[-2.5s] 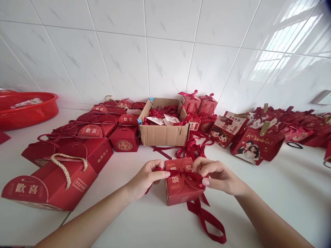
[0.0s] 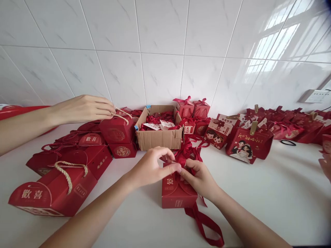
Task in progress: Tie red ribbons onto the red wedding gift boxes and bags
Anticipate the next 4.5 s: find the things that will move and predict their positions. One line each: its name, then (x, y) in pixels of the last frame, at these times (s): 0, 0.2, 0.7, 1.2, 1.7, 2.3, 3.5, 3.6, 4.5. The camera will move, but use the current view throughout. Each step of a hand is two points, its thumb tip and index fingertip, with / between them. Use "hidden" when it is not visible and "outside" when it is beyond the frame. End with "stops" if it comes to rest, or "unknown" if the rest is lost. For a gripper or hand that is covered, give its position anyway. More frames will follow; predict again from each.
small red wedding gift box: (178, 187) (178, 189) (178, 189) (178, 191) (176, 189) (176, 185) (174, 193) (175, 192) (177, 194)
red satin ribbon: (182, 163) (178, 166) (180, 167) (177, 168) (177, 167) (175, 166) (176, 181) (176, 180) (173, 183)
left hand: (179, 164)/(172, 162) (177, 173)/(173, 172) (180, 175)/(179, 172) (175, 175)/(175, 176) (170, 170)/(175, 173) (170, 166)/(170, 164) (169, 181)/(171, 184) (169, 180)/(172, 183) (170, 171)/(171, 178)
right hand: (176, 168)/(185, 178) (177, 168)/(182, 177) (176, 171)/(180, 179) (181, 169)/(181, 169) (180, 171)/(178, 175) (178, 169)/(177, 178) (185, 176)/(177, 169) (182, 180)/(171, 173) (192, 181)/(168, 198)

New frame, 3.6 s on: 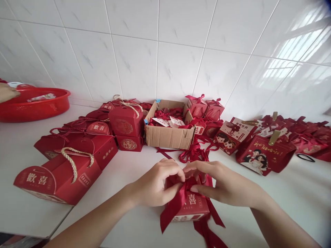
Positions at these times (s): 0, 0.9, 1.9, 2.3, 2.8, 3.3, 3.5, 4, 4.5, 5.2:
red satin ribbon: (188, 185) (184, 187) (184, 189) (186, 190) (189, 186) (193, 188) stops
left hand: (180, 183)/(184, 187) (181, 173)/(181, 180) (186, 182)/(178, 189) (182, 184)/(172, 182) (192, 182)/(178, 185) (191, 186)/(171, 181) (192, 188)/(172, 183) (193, 189)/(172, 184) (192, 189)/(171, 182) (190, 185)/(171, 182)
right hand: (195, 185)/(184, 176) (205, 187)/(178, 202) (198, 189)/(178, 201) (200, 193)/(179, 206) (202, 188)/(185, 200) (204, 182)/(201, 187) (206, 179)/(201, 186) (204, 182)/(200, 186) (201, 190)/(207, 192) (198, 173)/(205, 176)

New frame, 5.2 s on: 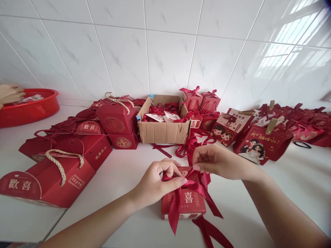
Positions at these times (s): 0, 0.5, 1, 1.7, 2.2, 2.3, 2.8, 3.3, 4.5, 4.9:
small red wedding gift box: (183, 195) (182, 196) (178, 197) (178, 196) (178, 198) (178, 198) (181, 183) (182, 176) stops
red satin ribbon: (187, 181) (187, 182) (183, 180) (185, 183) (183, 181) (185, 184) (181, 166) (177, 162) (182, 159) (181, 160)
left hand: (185, 180)/(164, 179) (185, 182)/(165, 179) (185, 186)/(166, 180) (186, 186)/(168, 181) (185, 185)/(174, 180) (184, 190)/(177, 177) (175, 174)/(170, 156) (174, 167)/(163, 172) (173, 155)/(172, 153) (176, 164)/(168, 169)
right hand: (192, 168)/(199, 170) (199, 164)/(204, 165) (166, 211)/(174, 209) (166, 209)/(173, 227) (189, 193)/(178, 185) (200, 172)/(192, 173) (182, 173)/(180, 176) (182, 164)/(184, 168) (191, 159)/(195, 160) (197, 161)/(185, 163)

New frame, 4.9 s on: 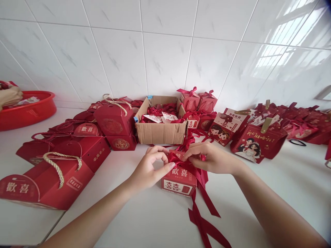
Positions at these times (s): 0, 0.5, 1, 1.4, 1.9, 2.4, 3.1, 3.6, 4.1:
left hand: (174, 164)/(165, 169) (173, 169)/(165, 175) (170, 167)/(162, 172) (170, 166)/(163, 171) (167, 165)/(160, 170) (164, 164)/(157, 170) (159, 170)/(152, 170) (156, 168)/(150, 168) (153, 167)/(146, 166)
right hand: (193, 160)/(182, 163) (196, 164)/(178, 166) (193, 164)/(177, 162) (188, 163)/(190, 164) (184, 165)/(184, 161) (185, 161)/(198, 163) (185, 161)/(199, 165) (183, 163)/(197, 163) (184, 162)/(195, 163)

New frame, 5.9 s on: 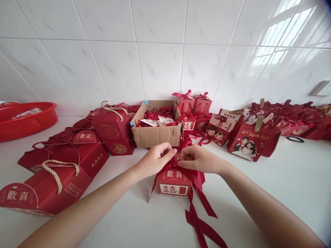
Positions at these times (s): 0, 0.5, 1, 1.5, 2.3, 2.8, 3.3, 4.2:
left hand: (177, 149)/(171, 158) (180, 159)/(172, 155) (180, 163)/(173, 156) (179, 164)/(173, 157) (172, 158)/(164, 160) (175, 157)/(175, 154) (179, 166)/(178, 167) (173, 158)/(168, 157)
right hand: (178, 164)/(188, 165) (179, 163)/(186, 166) (181, 163)/(187, 165) (183, 162)/(191, 164) (184, 161)/(190, 163) (183, 163)/(189, 164) (185, 162)/(191, 164) (181, 161)/(187, 156)

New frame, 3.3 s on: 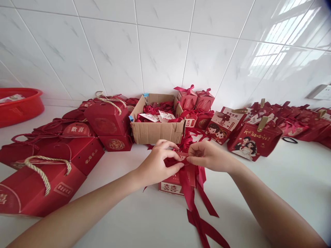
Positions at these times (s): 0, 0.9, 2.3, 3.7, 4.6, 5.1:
small red wedding gift box: (177, 174) (176, 174) (175, 175) (174, 175) (179, 178) (182, 179)
red satin ribbon: (184, 163) (181, 159) (179, 164) (175, 166) (180, 165) (185, 162)
left hand: (183, 165)/(181, 166) (176, 156)/(170, 155) (172, 151)/(171, 150) (170, 151)/(169, 152) (172, 149)/(169, 146) (185, 164)/(184, 167)
right hand: (189, 161)/(196, 163) (186, 161)/(192, 155) (191, 172)/(186, 169) (187, 174)/(177, 178) (192, 162)/(186, 158) (186, 157)/(186, 154)

